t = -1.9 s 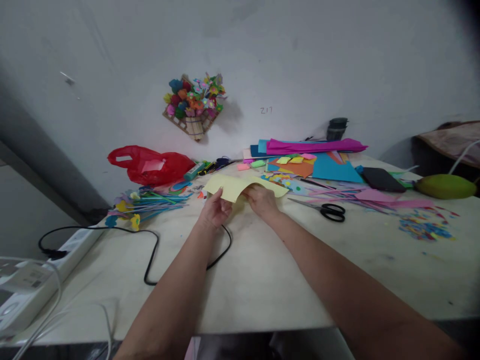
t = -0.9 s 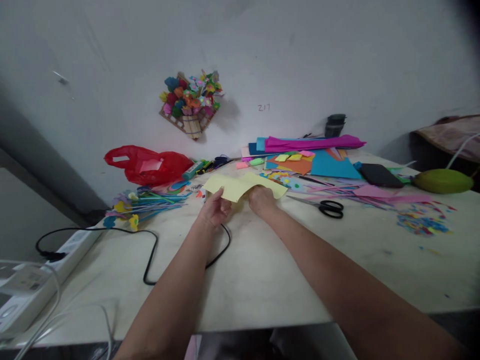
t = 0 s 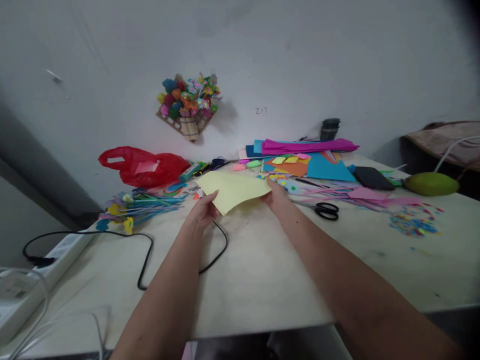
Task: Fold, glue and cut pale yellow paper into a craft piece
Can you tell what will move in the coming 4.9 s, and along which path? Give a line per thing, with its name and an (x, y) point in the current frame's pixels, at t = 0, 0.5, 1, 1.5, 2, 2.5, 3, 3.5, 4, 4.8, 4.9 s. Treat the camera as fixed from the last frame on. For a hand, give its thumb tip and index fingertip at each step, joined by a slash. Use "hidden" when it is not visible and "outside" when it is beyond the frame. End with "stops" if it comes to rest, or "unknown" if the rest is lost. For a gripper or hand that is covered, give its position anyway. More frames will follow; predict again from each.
pale yellow paper sheet: (235, 188) (259, 174) (256, 181) (263, 184) (267, 183) stops
black-handled scissors: (317, 208) (317, 208) (317, 208) (312, 205) (291, 210) (255, 199) (243, 204) (247, 203) (247, 202) (246, 195) (247, 195)
left hand: (220, 193)/(222, 190) (234, 192)/(234, 196) (237, 191)/(238, 193) (241, 192)/(239, 197) (236, 189)/(232, 191) (239, 185)/(243, 197) (240, 195)/(237, 195) (228, 192)/(226, 191) (228, 189)/(228, 191) (235, 197)/(232, 194) (236, 196)/(233, 194)
right hand: (267, 177)/(261, 179) (285, 167)/(284, 165) (271, 174)/(269, 178) (305, 203)/(303, 199) (293, 212)/(287, 210) (258, 200)/(254, 200) (243, 206)/(240, 205) (255, 208)/(247, 203) (256, 206)/(250, 202) (254, 203)/(251, 196) (254, 203)/(251, 196)

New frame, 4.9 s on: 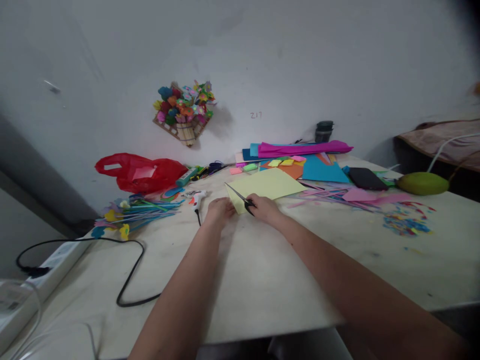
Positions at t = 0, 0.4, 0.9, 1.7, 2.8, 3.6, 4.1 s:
pale yellow paper sheet: (264, 185) (264, 185) (251, 179) (258, 186) (247, 185) (240, 186) (238, 186)
black-handled scissors: (243, 199) (243, 199) (243, 197) (248, 200) (251, 194) (256, 213) (249, 211)
left hand: (232, 200)/(229, 198) (238, 202)/(236, 202) (231, 200)/(229, 198) (234, 204)/(236, 194) (229, 194)/(230, 187) (222, 195)/(222, 187) (224, 195)/(225, 187)
right hand: (250, 206)/(247, 200) (250, 207)/(247, 200) (242, 206)/(243, 202) (241, 203)/(244, 202) (241, 201)/(244, 197) (255, 211)/(257, 222) (244, 207)/(248, 219)

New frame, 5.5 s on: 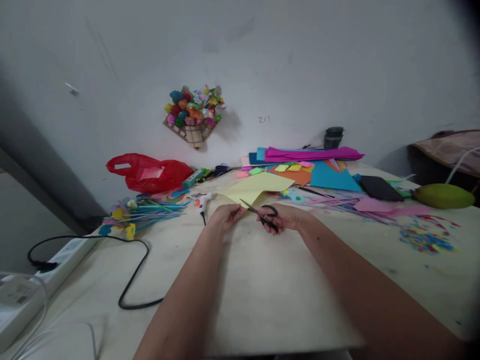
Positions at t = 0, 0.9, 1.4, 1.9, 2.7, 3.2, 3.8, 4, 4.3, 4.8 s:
left hand: (238, 207)/(239, 204) (240, 207)/(240, 204) (240, 207)/(239, 205) (239, 208)/(238, 204) (239, 207)/(239, 203) (238, 207)/(239, 204) (239, 208)/(240, 204) (232, 201)/(234, 203) (233, 202)/(234, 199) (233, 197)/(232, 197)

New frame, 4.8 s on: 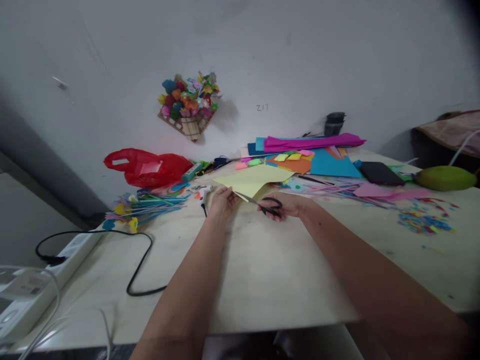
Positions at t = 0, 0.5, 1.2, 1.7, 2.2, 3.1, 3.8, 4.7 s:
right hand: (258, 203)/(260, 211) (256, 203)/(255, 211) (251, 203)/(251, 212) stops

